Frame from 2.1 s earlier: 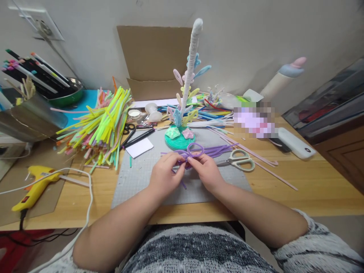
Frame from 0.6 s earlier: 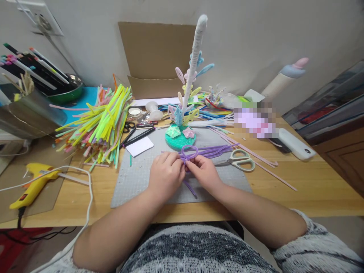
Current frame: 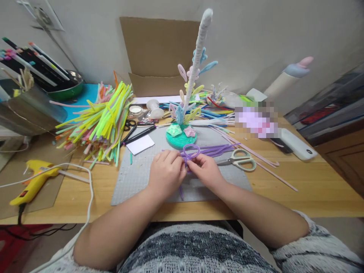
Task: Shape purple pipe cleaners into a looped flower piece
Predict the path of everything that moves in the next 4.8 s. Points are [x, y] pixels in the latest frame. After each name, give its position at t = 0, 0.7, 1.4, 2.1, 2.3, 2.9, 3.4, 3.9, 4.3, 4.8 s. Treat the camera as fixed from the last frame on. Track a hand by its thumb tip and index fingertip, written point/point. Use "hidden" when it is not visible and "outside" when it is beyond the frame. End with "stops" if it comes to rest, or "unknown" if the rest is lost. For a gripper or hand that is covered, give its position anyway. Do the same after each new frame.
left hand: [183, 164]/[182, 164] [180, 164]/[180, 165] [181, 164]/[183, 164] [185, 163]/[181, 164] [187, 166]/[182, 165] [186, 158]/[186, 160] [186, 161]/[187, 160] [188, 160]/[187, 156] [183, 155]/[183, 157] [186, 157]/[180, 151]
right hand: [185, 162]/[185, 164] [185, 164]/[184, 166] [185, 165]/[185, 168] [184, 165]/[183, 166] [184, 164]/[182, 166] [189, 160]/[185, 165] [190, 159]/[187, 161] [195, 152]/[197, 151] [192, 156]/[192, 154] [192, 154]/[193, 154]

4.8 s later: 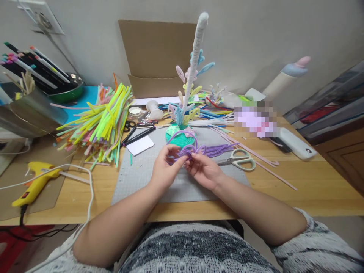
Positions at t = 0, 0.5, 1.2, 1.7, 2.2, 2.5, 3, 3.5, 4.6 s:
purple looped pipe cleaner flower: [188, 151] [187, 155] [188, 159] [188, 160] [189, 159] [189, 160] [187, 162] stops
left hand: [185, 157]/[180, 151] [179, 149]/[178, 152] [188, 160]/[188, 159] [190, 159]/[190, 161] [188, 157]/[188, 157] [187, 157]/[189, 157] [188, 158]/[187, 160] [187, 157]/[187, 159] [188, 160]/[189, 163]
right hand: [191, 154]/[192, 154] [197, 145]/[189, 152] [189, 158]/[187, 157] [189, 158]/[187, 160] [190, 156]/[188, 158] [191, 160]/[190, 161] [188, 164]/[187, 161] [188, 159]/[186, 159] [194, 161]/[191, 160]

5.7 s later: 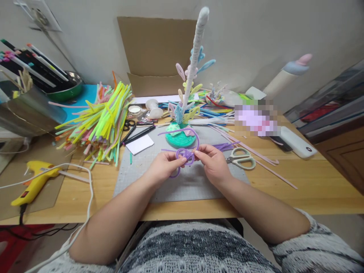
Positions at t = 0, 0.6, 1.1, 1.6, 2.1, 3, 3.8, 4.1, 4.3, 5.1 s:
left hand: [189, 158]/[184, 166] [189, 159]/[184, 163] [185, 158]/[182, 163] [189, 159]/[186, 164] [189, 162]/[184, 158] [190, 159]/[187, 164] [190, 160]/[189, 166] [190, 162]/[189, 167] [192, 164]/[190, 169] [192, 161]/[187, 162]
right hand: [195, 151]/[195, 151] [192, 153]/[193, 150] [188, 155]/[190, 157] [191, 155]/[191, 157] [187, 158]/[190, 161] [189, 155]/[190, 157] [196, 153]/[191, 151] [197, 155]/[194, 153] [197, 157]/[194, 155] [190, 155]/[190, 158]

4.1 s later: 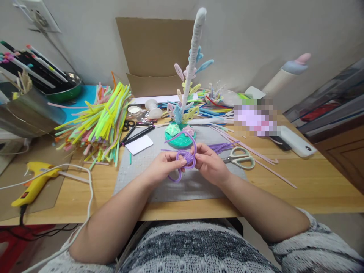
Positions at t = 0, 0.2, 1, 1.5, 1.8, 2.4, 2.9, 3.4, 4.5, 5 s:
purple looped pipe cleaner flower: [185, 159] [186, 161] [185, 160] [185, 158] [186, 157] [185, 157] [186, 161] [186, 161] [190, 166] [191, 168]
left hand: [189, 162]/[188, 167] [191, 164]/[189, 169] [191, 161]/[187, 162] [186, 155]/[183, 158] [187, 155]/[185, 158] [185, 156]/[180, 157] [181, 152]/[178, 154] [181, 154]/[176, 153] [180, 160]/[184, 158] [183, 167]/[190, 164]
right hand: [196, 155]/[193, 153] [196, 157]/[193, 155] [189, 155]/[189, 157] [186, 156]/[185, 155] [183, 161]/[184, 163] [184, 161]/[183, 161] [183, 165]/[189, 168] [184, 167]/[191, 169] [188, 171]/[191, 172] [190, 174]/[191, 178]

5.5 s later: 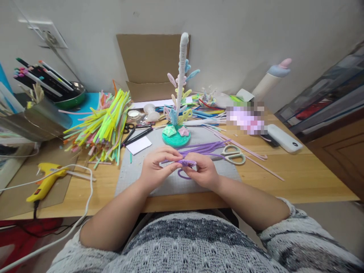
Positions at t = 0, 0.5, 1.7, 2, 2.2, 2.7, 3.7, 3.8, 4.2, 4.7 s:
purple looped pipe cleaner flower: [185, 163] [186, 162] [174, 150] [178, 153] [181, 150] [181, 147] [183, 153] stops
left hand: [181, 165]/[182, 162] [181, 162]/[180, 164] [165, 142]/[166, 144] [169, 147]/[169, 148] [172, 150]/[172, 150] [170, 149]/[170, 149] [175, 153]/[175, 153] stops
right hand: [183, 168]/[184, 171] [182, 167]/[185, 171] [189, 147]/[188, 143] [190, 145]/[187, 144] [198, 137]/[197, 134] [193, 139]/[189, 137] [183, 154]/[186, 163] [183, 154]/[186, 163] [184, 154]/[186, 162] [185, 153]/[185, 158]

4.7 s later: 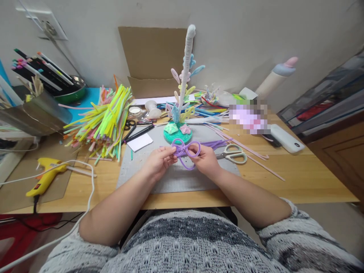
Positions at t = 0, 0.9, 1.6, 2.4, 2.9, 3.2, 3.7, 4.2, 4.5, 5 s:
purple looped pipe cleaner flower: [184, 151] [183, 149] [182, 151] [171, 137] [173, 139] [176, 139] [184, 147] stops
left hand: [177, 149]/[176, 150] [175, 147]/[173, 150] [178, 154]/[179, 154] [165, 138]/[162, 141] [169, 140]/[166, 143] [171, 142]/[170, 145] [178, 148]/[178, 151] [183, 153]/[181, 155] stops
right hand: [187, 151]/[186, 155] [185, 148]/[187, 153] [181, 154]/[183, 160] [191, 163]/[197, 171] [196, 152]/[194, 162] [198, 155]/[196, 166] [183, 152]/[183, 152] [183, 154]/[184, 153] [183, 155]/[186, 156] [184, 152]/[184, 151]

